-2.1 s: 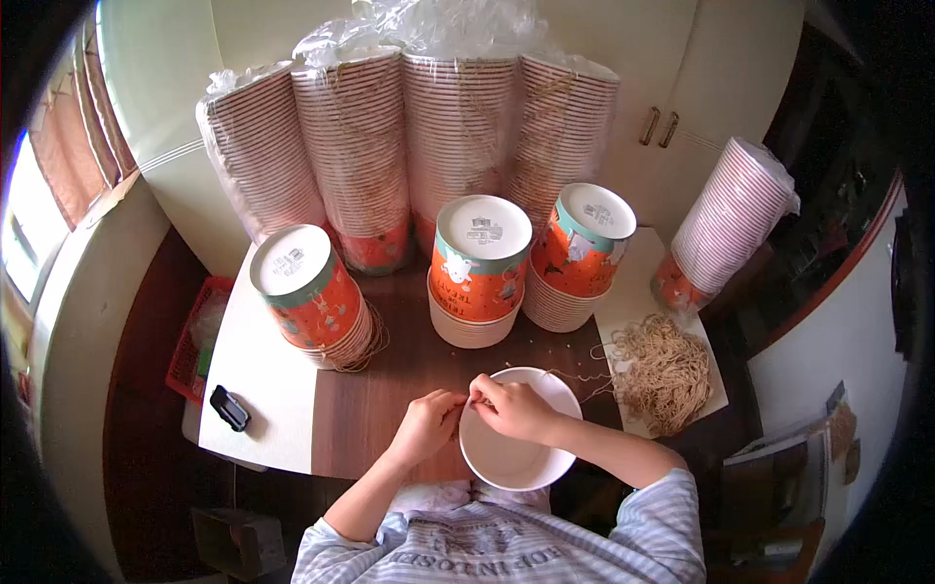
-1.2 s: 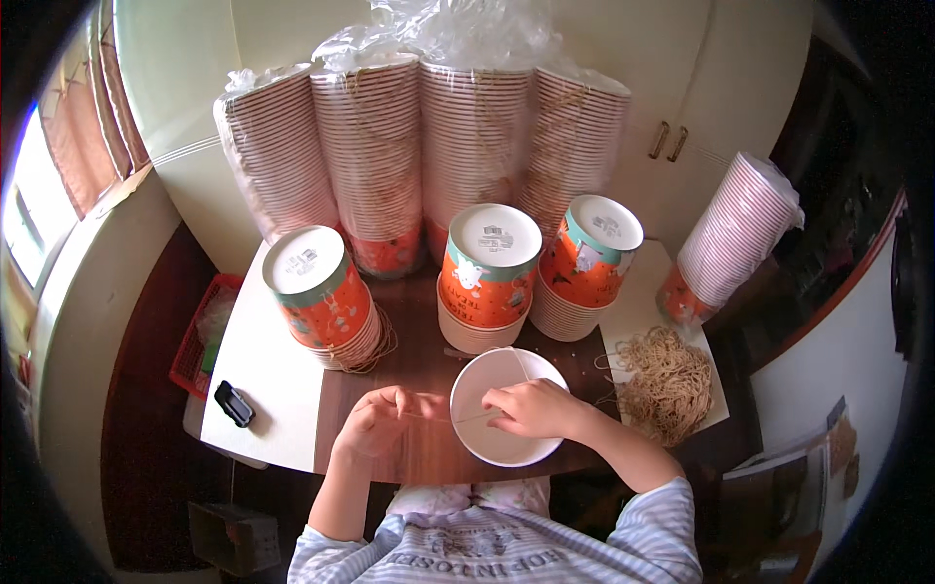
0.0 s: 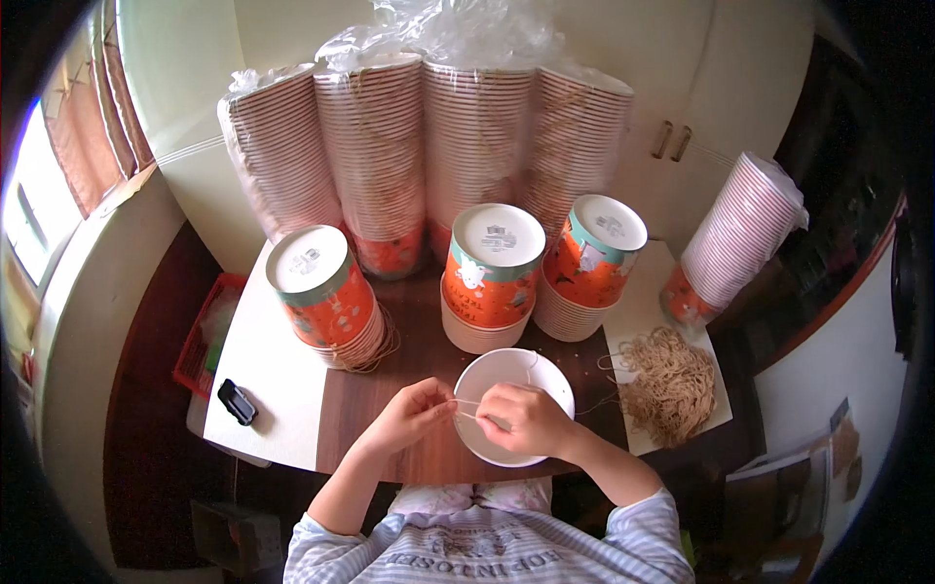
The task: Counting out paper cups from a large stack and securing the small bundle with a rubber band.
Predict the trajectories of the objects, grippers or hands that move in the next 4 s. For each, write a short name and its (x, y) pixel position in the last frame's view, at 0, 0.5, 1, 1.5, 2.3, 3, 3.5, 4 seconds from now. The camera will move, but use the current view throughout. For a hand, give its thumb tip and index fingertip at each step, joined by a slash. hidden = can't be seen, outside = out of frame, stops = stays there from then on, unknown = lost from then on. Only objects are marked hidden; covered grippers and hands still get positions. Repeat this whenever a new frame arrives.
left hand: (453, 405)/(453, 405) (448, 415)/(450, 404) (434, 420)/(435, 405) (441, 418)/(442, 408) (450, 415)/(450, 409) stops
right hand: (483, 421)/(486, 416) (463, 422)/(465, 409) (466, 412)/(468, 407) (463, 414)/(466, 409) (464, 411)/(463, 405) stops

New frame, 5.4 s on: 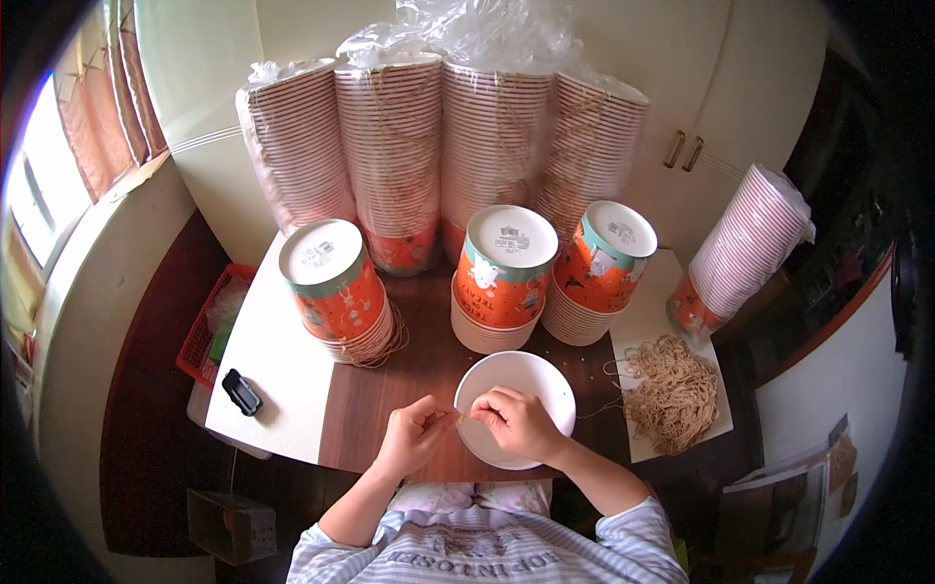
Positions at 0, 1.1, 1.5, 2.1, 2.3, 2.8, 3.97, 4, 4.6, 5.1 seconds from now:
orange paper bucket: (514, 409) (491, 413) (484, 409) (514, 397) (513, 398) (509, 402) (501, 380) (501, 379) (514, 386) (547, 411)
piece of twine: (465, 418) (450, 420) (448, 450) (483, 467) (477, 473) (477, 475) (481, 471) (481, 470) (510, 462) (536, 441)
left hand: (453, 417)/(451, 417) (442, 413)/(443, 411) (430, 432)/(429, 428) (469, 462)/(468, 444) (459, 474)/(459, 461) (471, 489)/(474, 488) (490, 438)/(492, 444) (490, 438)/(493, 444) (453, 424)/(466, 410) (505, 459)/(524, 442)
right hand: (475, 413)/(479, 412) (461, 423)/(465, 421) (464, 480)/(470, 474) (486, 499)/(490, 496) (466, 504)/(468, 499) (470, 506)/(469, 502) (485, 522)/(481, 519) (483, 522)/(481, 519) (557, 529)/(557, 540) (602, 358)/(592, 382)

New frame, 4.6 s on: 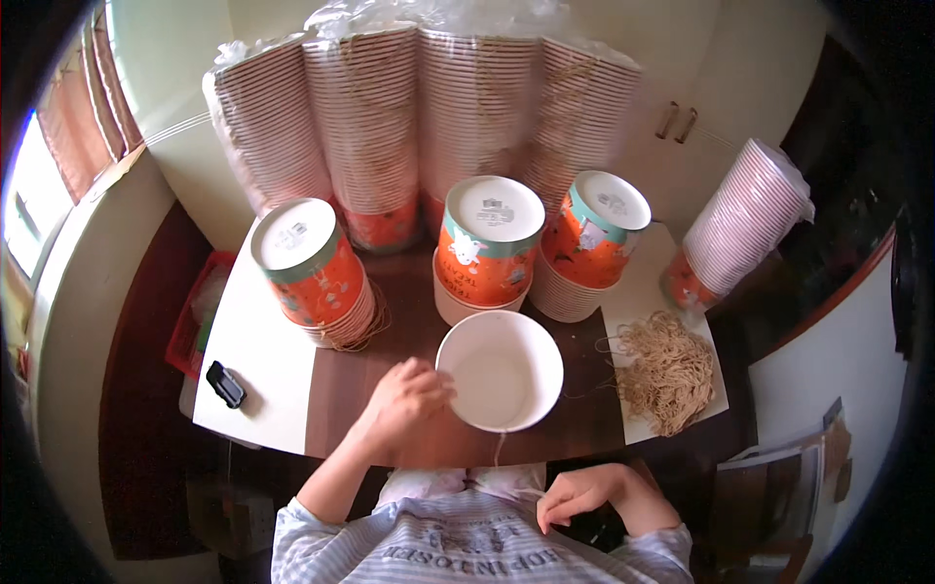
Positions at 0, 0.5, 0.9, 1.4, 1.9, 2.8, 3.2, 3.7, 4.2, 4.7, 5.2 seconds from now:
orange paper bucket: (500, 371) (535, 403) (535, 403) (548, 408) (542, 406) (528, 379) stops
piece of twine: (500, 448) (525, 429) (519, 420) (534, 380) (525, 376) (519, 358) (517, 368) (523, 362) (495, 375) (475, 401) (479, 395)
left hand: (438, 409)/(452, 395) (493, 448)/(513, 429) (494, 433)/(497, 428) (486, 381)/(487, 374) (474, 382)/(482, 371) (449, 407)/(455, 404) (430, 394)/(437, 393) (493, 386)/(493, 379) (478, 378)/(478, 377) (471, 382)/(465, 380) (469, 377)/(464, 376)
right hand: (550, 518)/(551, 528) (594, 340)/(584, 366) (548, 376)/(526, 389) (509, 386)/(509, 379) (503, 382)/(504, 377) (487, 393)/(483, 379) (505, 385)/(491, 349) (502, 380)/(493, 361) (508, 383)/(511, 379) (466, 432)/(474, 432) (475, 394)/(478, 371)

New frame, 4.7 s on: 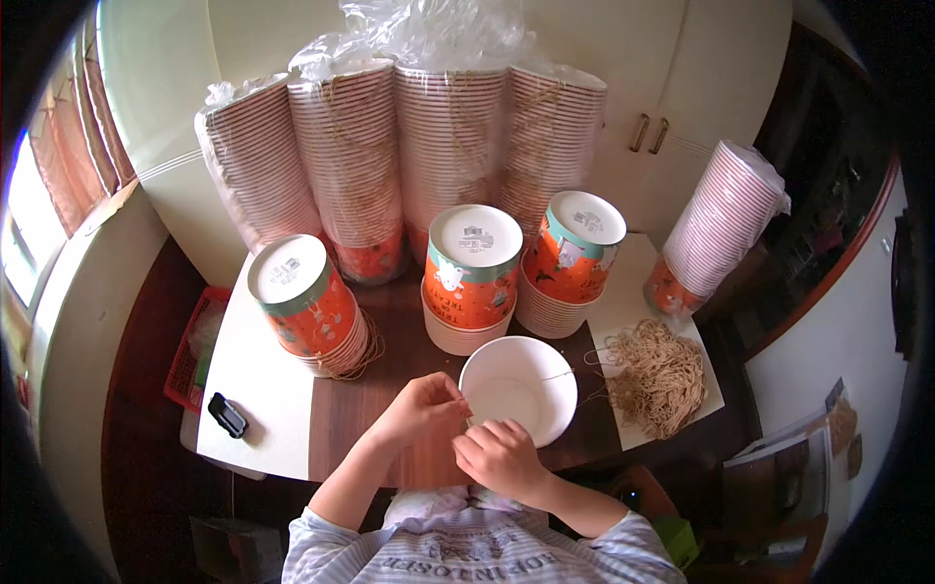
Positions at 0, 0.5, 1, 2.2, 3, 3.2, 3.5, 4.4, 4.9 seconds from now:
left hand: (464, 401)/(459, 400) (461, 397)/(457, 396) (455, 418)/(452, 409) (460, 410)/(457, 400) (454, 418)/(457, 406) (466, 422)/(464, 413) stops
right hand: (462, 449)/(470, 448) (468, 413)/(469, 390) (470, 405)/(478, 388) (471, 406)/(477, 393) (474, 409)/(479, 404) (476, 409)/(480, 404) (477, 411)/(479, 406) (480, 412)/(483, 409) (482, 414)/(484, 412)

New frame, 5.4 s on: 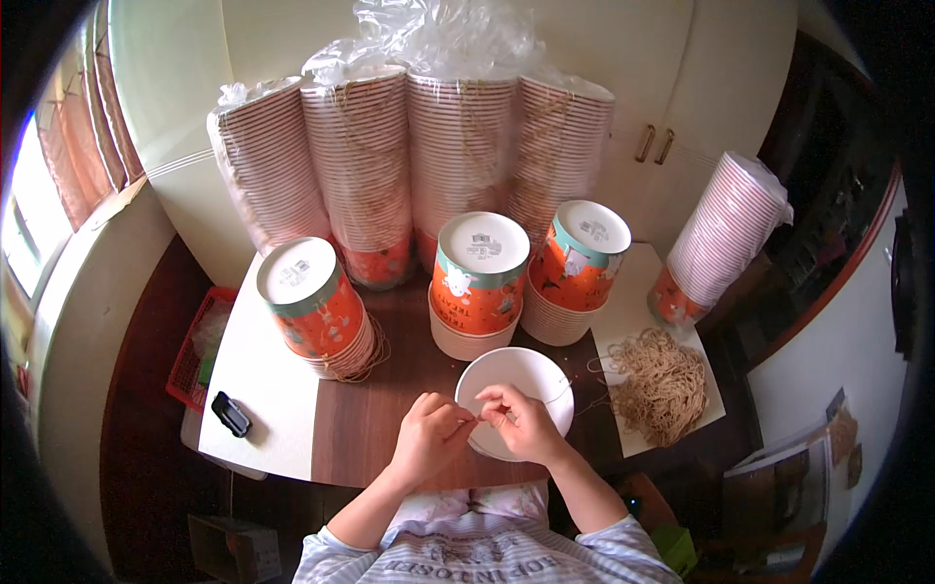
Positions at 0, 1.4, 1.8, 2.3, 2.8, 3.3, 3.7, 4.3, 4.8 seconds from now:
orange paper bucket: (514, 403) (474, 379) (474, 381) (480, 377) (480, 373) (486, 388) (407, 369) (253, 241) (283, 258)
piece of twine: (482, 420) (505, 422) (513, 424) (515, 415) (508, 411) (527, 418) (503, 409) (362, 304) (370, 310)
left hand: (472, 425)/(467, 418) (459, 445)/(463, 442) (473, 451)/(479, 452) (469, 432)/(473, 436) (470, 427)/(475, 431) (442, 395)/(426, 397) (355, 390)/(347, 393) (319, 238)/(316, 225) (305, 261)/(293, 227)
right hand: (483, 413)/(486, 405) (479, 463)/(480, 449) (484, 464)/(483, 456) (484, 467)/(483, 465) (483, 466)/(486, 465) (514, 476)/(518, 475) (495, 468)/(501, 463) (350, 289)/(345, 270) (365, 305)/(363, 275)

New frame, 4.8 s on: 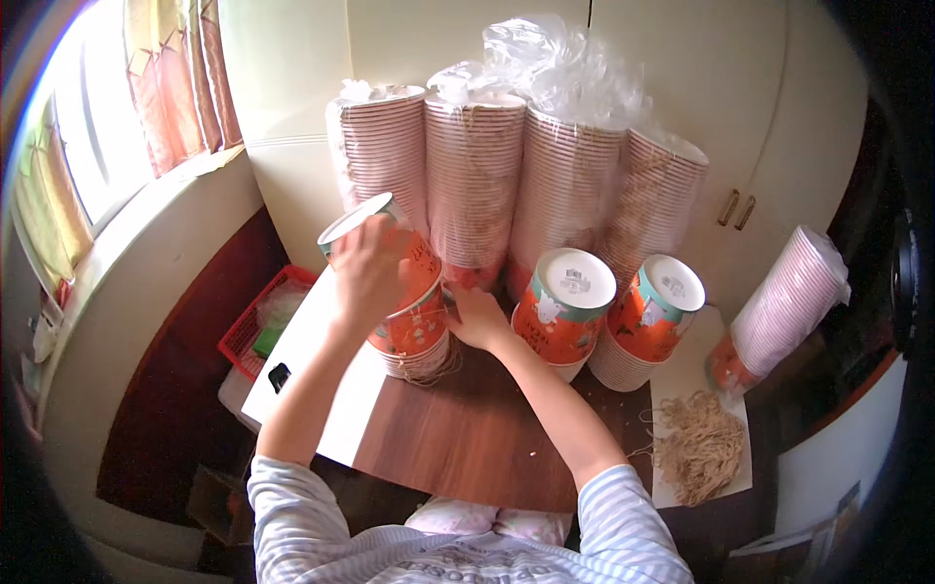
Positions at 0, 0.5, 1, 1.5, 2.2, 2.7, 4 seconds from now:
orange paper bucket: (386, 255) (399, 273) (400, 289) stops
piece of twine: (450, 321) (454, 348) (446, 363) (447, 363) hidden hidden hidden
left hand: (404, 263)/(400, 229) (374, 276)/(371, 253) (386, 301)/(393, 281) (399, 298)/(406, 277) (399, 304)/(406, 286) (396, 310)/(403, 291) (568, 303)/(564, 287)
right hand: (447, 316)/(450, 287) (443, 330)/(451, 308) (445, 349)/(451, 328) (449, 343)/(452, 323) (454, 352)/(452, 328) (464, 394)/(462, 372) (613, 440)/(619, 438)

